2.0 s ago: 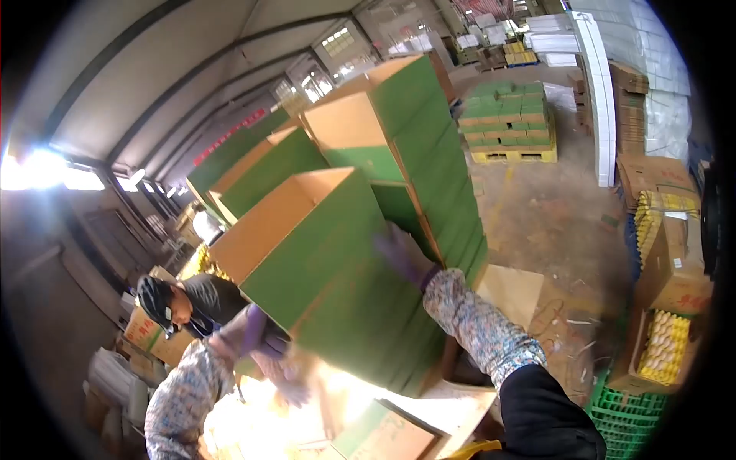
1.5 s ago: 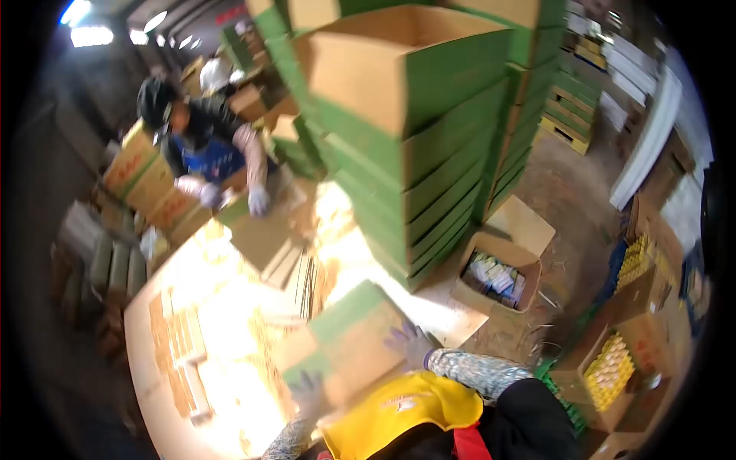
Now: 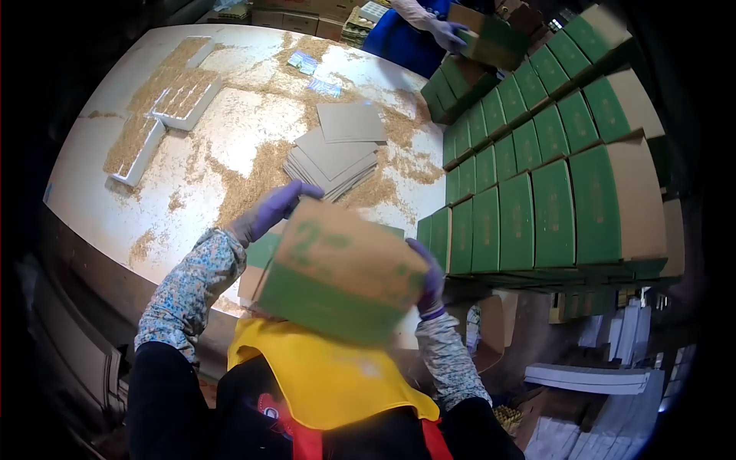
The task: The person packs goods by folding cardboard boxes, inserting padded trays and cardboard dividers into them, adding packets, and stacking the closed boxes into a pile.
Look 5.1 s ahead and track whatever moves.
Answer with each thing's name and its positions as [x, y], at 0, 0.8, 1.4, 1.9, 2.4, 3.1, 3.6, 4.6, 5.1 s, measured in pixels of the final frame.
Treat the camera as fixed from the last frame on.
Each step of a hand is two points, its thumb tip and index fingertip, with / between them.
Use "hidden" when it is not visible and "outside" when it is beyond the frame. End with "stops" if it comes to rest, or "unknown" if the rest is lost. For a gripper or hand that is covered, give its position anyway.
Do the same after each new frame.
green and brown cardboard box: [339, 270] [352, 266] [346, 251] [347, 259] [345, 245] [341, 252] stops
white foam tray with husk padding: [135, 149] [136, 161] [187, 209] [372, 252] [345, 248] [349, 257] stops
grey cardboard divider sheet: [351, 122] [351, 122] [351, 122] [351, 122] [351, 122] [345, 136] [356, 126] [192, 163] [188, 183]
small printed packets: hidden hidden hidden hidden hidden hidden hidden [474, 311] [498, 296]
left hand: [308, 202]/[322, 204] [136, 195]/[138, 195] [160, 270]/[161, 268] [316, 269]/[317, 271] [320, 252]/[302, 237] [330, 158]/[333, 134] [330, 132]/[332, 127] [174, 194]/[175, 182] [175, 205]/[179, 192]
right hand: [416, 274]/[407, 247] [405, 262]/[420, 247] [407, 237]/[411, 222] [413, 233]/[415, 219] [410, 241]/[415, 224] [474, 324]/[477, 322] [471, 342]/[471, 345] [484, 319]/[481, 314] [508, 317]/[526, 307]

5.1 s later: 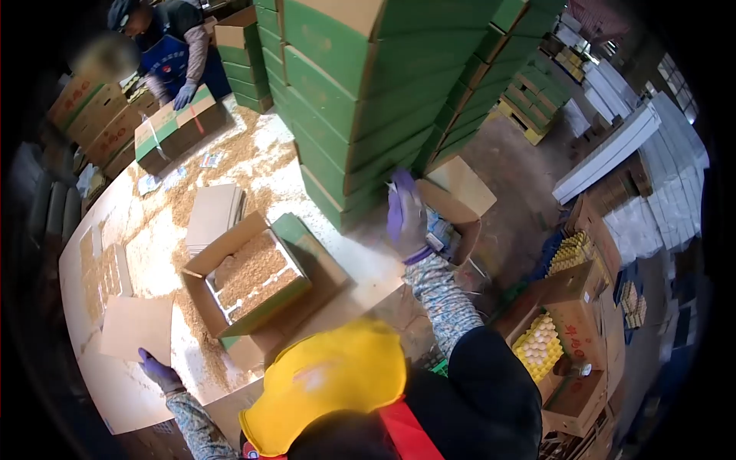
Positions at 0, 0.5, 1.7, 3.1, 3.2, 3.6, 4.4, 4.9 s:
green and brown cardboard box: [245, 279] [245, 279] outside outside stops
green and brown cardboard box: [305, 282] [305, 282] [305, 282] [242, 255] [259, 274] [260, 271] [307, 288] [294, 299]
white foam tray with husk padding: [113, 274] [113, 274] [113, 274] [113, 274] [113, 274] [113, 274] [113, 274] [126, 295]
grey cardboard divider sheet: [137, 329] [250, 282] hidden hidden hidden hidden hidden hidden
small printed packets: [394, 187] [210, 160] stops
left hand: [138, 347]/[139, 338] [243, 310]/[249, 295] outside [162, 281]/[162, 282] [201, 308]/[194, 299] [226, 321]/[194, 282] [158, 290]/[160, 294] [133, 319]/[144, 321]
right hand: [395, 202]/[400, 177] [233, 244]/[224, 229] outside [267, 267]/[260, 270] [264, 293]/[257, 291] [261, 285]/[251, 264] [276, 237]/[270, 223] [270, 240]/[269, 224]

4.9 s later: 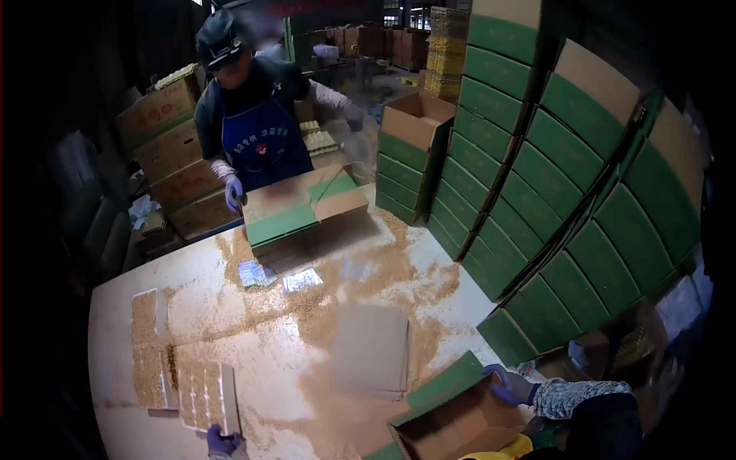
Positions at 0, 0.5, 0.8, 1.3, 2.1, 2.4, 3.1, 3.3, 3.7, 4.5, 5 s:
green and brown cardboard box: [673, 184] [673, 184] [673, 184] [673, 184] [673, 184] [673, 184] [673, 184] [673, 184] [673, 184] [655, 217] [668, 190]
green and brown cardboard box: [460, 428] [458, 425] [459, 423] [458, 431] [460, 439] [460, 439] [453, 427] [470, 413] [665, 72] [686, 162] [678, 141]
stack of green boxes: [592, 282] [592, 282] [592, 282] [592, 282] [592, 282] [592, 282] [592, 282] [592, 282] [592, 282] [599, 246] [614, 210]
white foam tray with husk padding: [207, 397] outside [477, 452] [453, 430] [456, 433] [456, 433] hidden hidden hidden hidden hidden
grey cardboard divider sheet: [370, 347] [370, 347] [370, 347] [370, 347] [380, 352] [438, 369] [468, 433] [495, 425] hidden hidden hidden
left hand: [215, 425]/[230, 429] outside outside outside [385, 379]/[379, 365] [433, 416]/[444, 394] [426, 436]/[425, 430] [455, 406]/[453, 396] unknown
right hand: [493, 388]/[488, 372] [491, 375]/[481, 365] [490, 367]/[479, 362] [506, 378]/[501, 365] [520, 400]/[519, 391] [553, 384]/[554, 365] [486, 425]/[493, 389] [532, 405]/[508, 394] [698, 184]/[689, 169] unknown

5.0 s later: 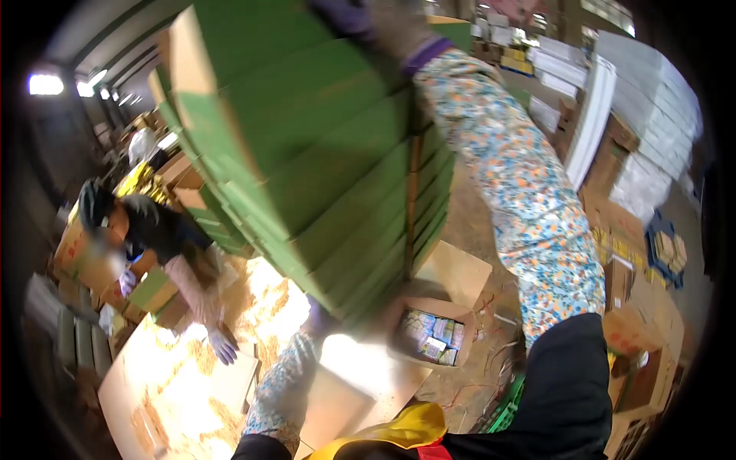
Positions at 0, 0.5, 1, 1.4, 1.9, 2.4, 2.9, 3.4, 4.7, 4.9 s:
green and brown cardboard box: [316, 149] [268, 167] [268, 167] [268, 167] [268, 167] hidden hidden hidden hidden hidden
green and brown cardboard box: [287, 69] [249, 78] [249, 78] [249, 78] [249, 78] hidden hidden hidden hidden hidden
green and brown cardboard box: [333, 408] [284, 422] [270, 435] [275, 424] [272, 433] [281, 418] [286, 414] [280, 420] stops
stack of green boxes: [328, 195] [331, 242] stops
white foam tray with husk padding: [149, 431] [149, 431] [149, 431] [149, 431] [149, 431] [149, 431] [145, 430] [191, 459] [286, 417] [286, 420]
left hand: [330, 308]/[341, 278] [305, 454]/[283, 435] outside/[239, 456] [264, 455]/[252, 448] [257, 445]/[232, 428] [238, 421]/[242, 423] [152, 444]/[160, 450] outside [280, 457]/[279, 457] [277, 453]/[276, 451]
right hand: [311, 2]/outside [334, 419]/[313, 399] [297, 406]/[271, 406] [305, 433]/[299, 433] [287, 423]/[267, 395] [269, 377]/[275, 371] [278, 387]/[280, 370] [275, 389]/[269, 372] [277, 371]/[277, 366] [276, 374]/[276, 368]

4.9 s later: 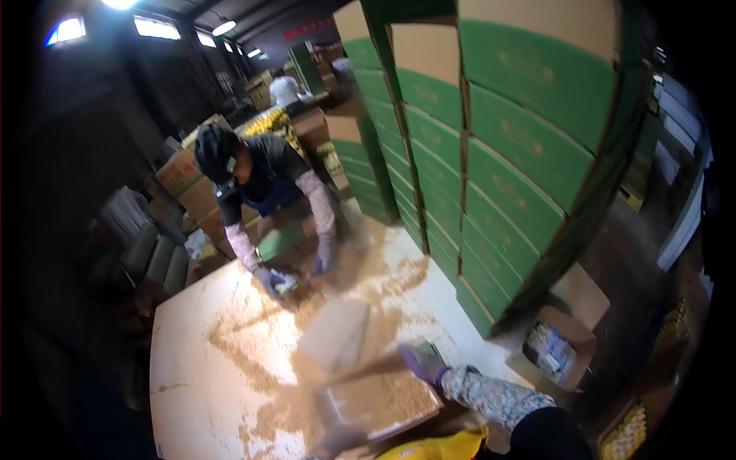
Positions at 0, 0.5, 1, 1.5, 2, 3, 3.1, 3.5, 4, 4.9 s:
green and brown cardboard box: [379, 402] [376, 403] [382, 399] [382, 399] [382, 399] [382, 399] [382, 399] [391, 399] [238, 205] [570, 24]
grey cardboard divider sheet: [335, 333] [334, 329] [332, 327] [323, 338] [279, 363] [377, 405] [386, 406] [403, 402] hidden hidden
left hand: [365, 436]/[363, 433] [336, 344]/[329, 336] [339, 351]/[332, 346] [312, 360]/[312, 354] [277, 391]/[279, 384] [368, 423]/[370, 413] [315, 418]/[320, 409] [359, 410]/[365, 404] [249, 236]/[263, 209] outside
right hand: [405, 353]/[403, 346] [404, 357]/[404, 345] [541, 343]/[550, 339] [553, 361]/[557, 354] [559, 354]/[562, 351] [390, 403]/[372, 386] [428, 378]/[426, 366] [413, 398]/[418, 374] unknown

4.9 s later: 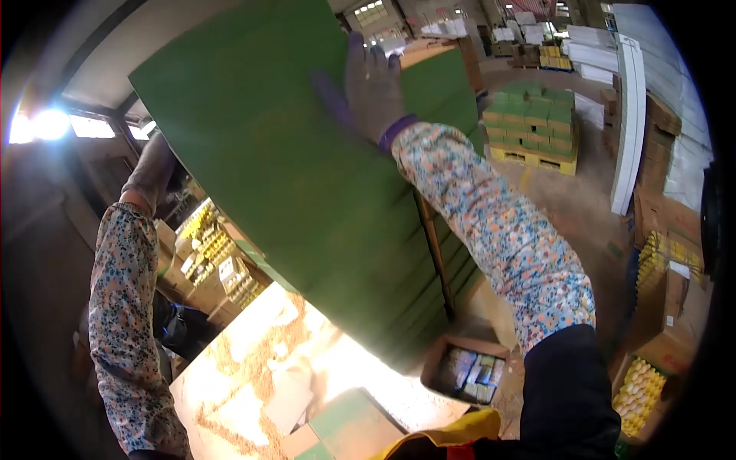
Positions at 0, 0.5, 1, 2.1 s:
green and brown cardboard box: [270, 127] [310, 193] hidden hidden
open brown carton of packets: [466, 373] [466, 373] [461, 379] outside
left hand: [178, 122]/[176, 120] [164, 134]/[167, 117] [428, 403]/[434, 400] outside
right hand: [319, 78]/[362, 32] [388, 194]/[390, 156] [484, 362]/[490, 360] [418, 456]/[423, 448]

